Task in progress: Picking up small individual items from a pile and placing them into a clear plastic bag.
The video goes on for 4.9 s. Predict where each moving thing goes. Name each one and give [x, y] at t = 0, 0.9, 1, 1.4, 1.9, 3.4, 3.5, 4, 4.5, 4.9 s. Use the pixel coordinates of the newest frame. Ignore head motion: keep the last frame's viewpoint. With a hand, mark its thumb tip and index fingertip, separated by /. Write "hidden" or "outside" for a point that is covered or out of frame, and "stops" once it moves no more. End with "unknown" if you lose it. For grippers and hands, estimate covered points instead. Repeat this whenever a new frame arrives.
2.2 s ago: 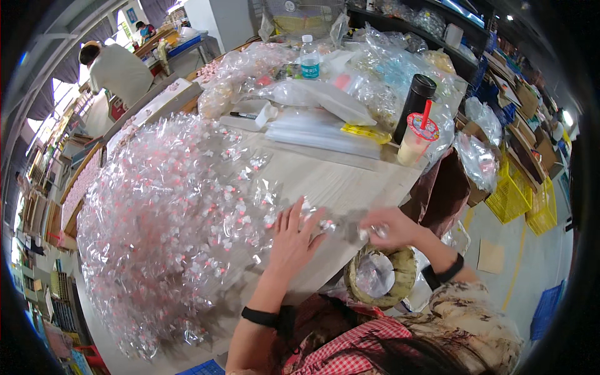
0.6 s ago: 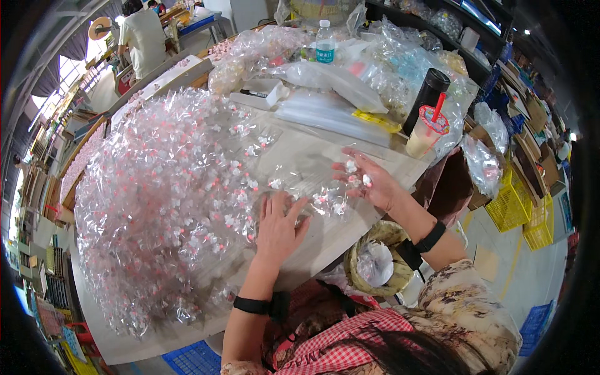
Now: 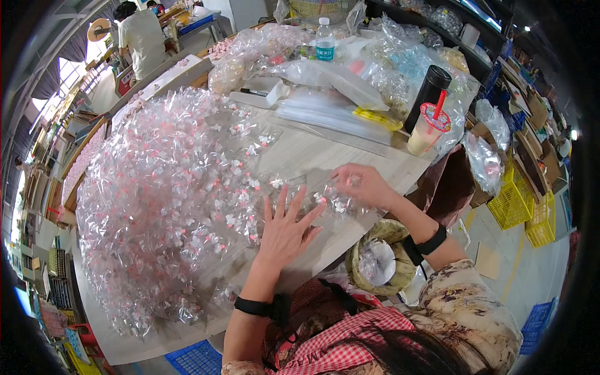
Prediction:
bunch of small clear-wrapped items: [349, 184] [377, 211] hidden hidden hidden hidden hidden hidden hidden hidden
bunch of small clear-wrapped items: [328, 200] [328, 200] [328, 200] [314, 205] [341, 193] [318, 185] [307, 201] [358, 234] hidden hidden
left hand: [316, 226]/[318, 202] [281, 213]/[272, 186] [280, 222]/[271, 197] [285, 225]/[274, 202] [294, 226]/[290, 204] [314, 230]/[310, 212] [313, 231]/[310, 212] [320, 224]/[314, 203] [243, 230]/[234, 205] [281, 231]/[273, 205]
right hand: [339, 185]/[342, 181] [362, 229]/[350, 211] [338, 207]/[323, 186] [317, 233]/[302, 220] [345, 205]/[337, 196] [325, 182]/[312, 174] [316, 196]/[302, 189] [363, 234]/[354, 227] [327, 239]/[316, 219] [332, 203]/[331, 192]

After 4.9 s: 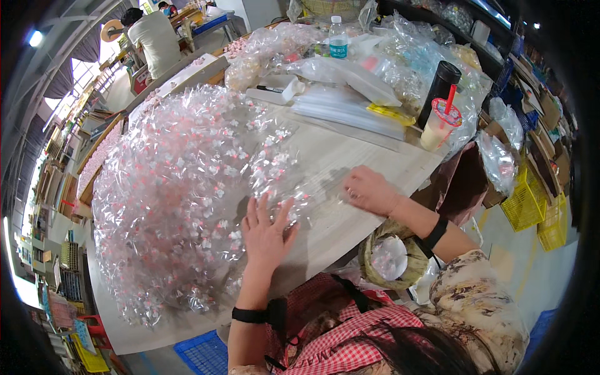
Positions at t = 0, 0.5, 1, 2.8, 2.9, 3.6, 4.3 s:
bunch of small clear-wrapped items: [274, 173] [301, 162] [301, 162] [302, 176] [300, 178] [356, 145] [316, 203]
left hand: [295, 224]/[289, 198] [319, 230]/[319, 207] [320, 236]/[319, 214] [321, 243]/[322, 220] [321, 242]/[321, 219] [324, 239]/[324, 216] [303, 241]/[292, 214]
right hand: [346, 198]/[345, 187] [351, 166]/[341, 155] [361, 173]/[363, 163] [313, 185]/[301, 176] [313, 186]/[301, 177] [355, 147]/[352, 135] [373, 222]/[356, 196]

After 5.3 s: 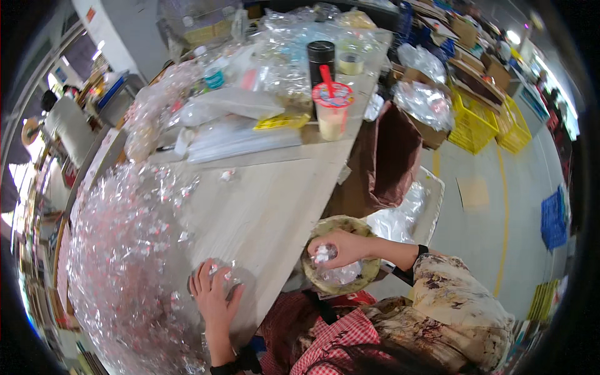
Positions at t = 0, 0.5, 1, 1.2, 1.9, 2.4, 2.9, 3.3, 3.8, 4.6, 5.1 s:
bunch of small clear-wrapped items: [323, 254] [333, 266] [336, 264] hidden hidden hidden hidden hidden hidden hidden hidden
bunch of small clear-wrapped items: [223, 278] [223, 278] [223, 278] [223, 278] [256, 242] [258, 232] [278, 220] [343, 259] hidden hidden hidden
left hand: [241, 286]/[228, 271] [243, 280]/[229, 265] [250, 273]/[236, 255] [255, 266]/[243, 246] [265, 250]/[251, 226] [246, 275]/[231, 258] [251, 268]/[241, 261] [209, 346]/[171, 340] [226, 304]/[202, 290] [224, 274]/[195, 259] [241, 279]/[224, 268]
right hand: [321, 265]/[316, 254] [334, 273]/[322, 263] [365, 221]/[361, 221] [351, 230]/[347, 229] [368, 239]/[359, 232] [295, 225]/[267, 205] [274, 237]/[260, 231] [350, 272]/[337, 266] [244, 302]/[212, 284] [272, 309]/[258, 305] [206, 187]/[205, 185]

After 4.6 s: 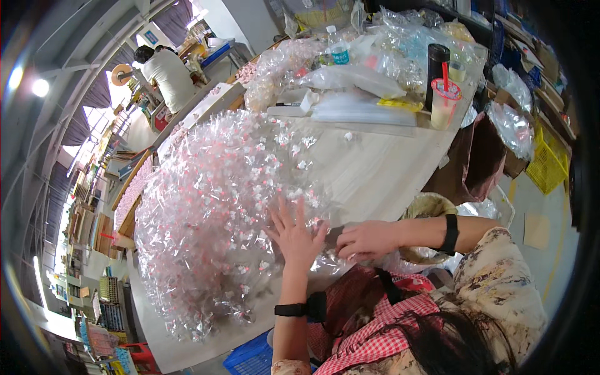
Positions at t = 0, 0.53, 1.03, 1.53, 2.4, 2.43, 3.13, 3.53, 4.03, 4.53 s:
small wrapped white and pink item: [349, 137] [349, 137] [349, 137] [349, 137] [349, 137] [349, 137] [349, 137] [349, 137] [349, 137] [355, 153]
bunch of small clear-wrapped items: hidden [319, 206] [321, 199] [332, 197] [329, 186] [329, 186] [354, 183] [426, 233] hidden hidden
bunch of small clear-wrapped items: hidden hidden hidden hidden hidden hidden [327, 226] [339, 210] [339, 227] [358, 191]
left hand: [320, 223]/[299, 201] [334, 232]/[322, 217] [338, 233]/[326, 218] [334, 232]/[327, 215] [327, 232]/[319, 227] [328, 233]/[320, 227] [332, 233]/[328, 215] [327, 215]/[319, 197] [342, 241]/[327, 223] [337, 238]/[328, 228]
right hand: [354, 265]/[343, 258] [324, 143]/[321, 143] [321, 175]/[312, 162] [355, 154]/[355, 152] [364, 213]/[350, 203] [368, 209]/[354, 200] [356, 192]/[351, 182] [423, 236]/[418, 223] [354, 229]/[324, 208] [349, 165]/[333, 148]

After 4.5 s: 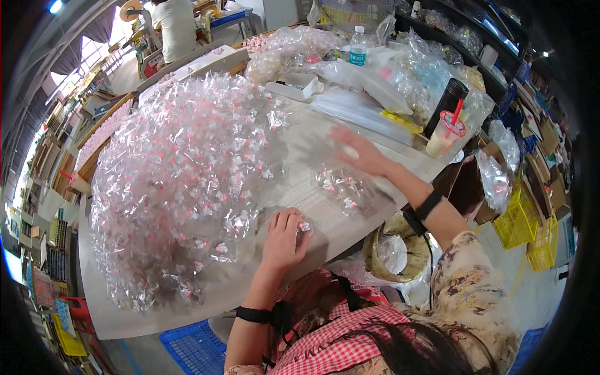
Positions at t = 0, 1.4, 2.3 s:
bunch of small clear-wrapped items: [343, 190] [310, 219] [334, 226]
left hand: [310, 232]/[304, 220] [265, 251]/[268, 229] [240, 265]/[219, 239]
right hand: [341, 162]/[330, 141] [312, 237]/[302, 223] [330, 236]/[329, 222]

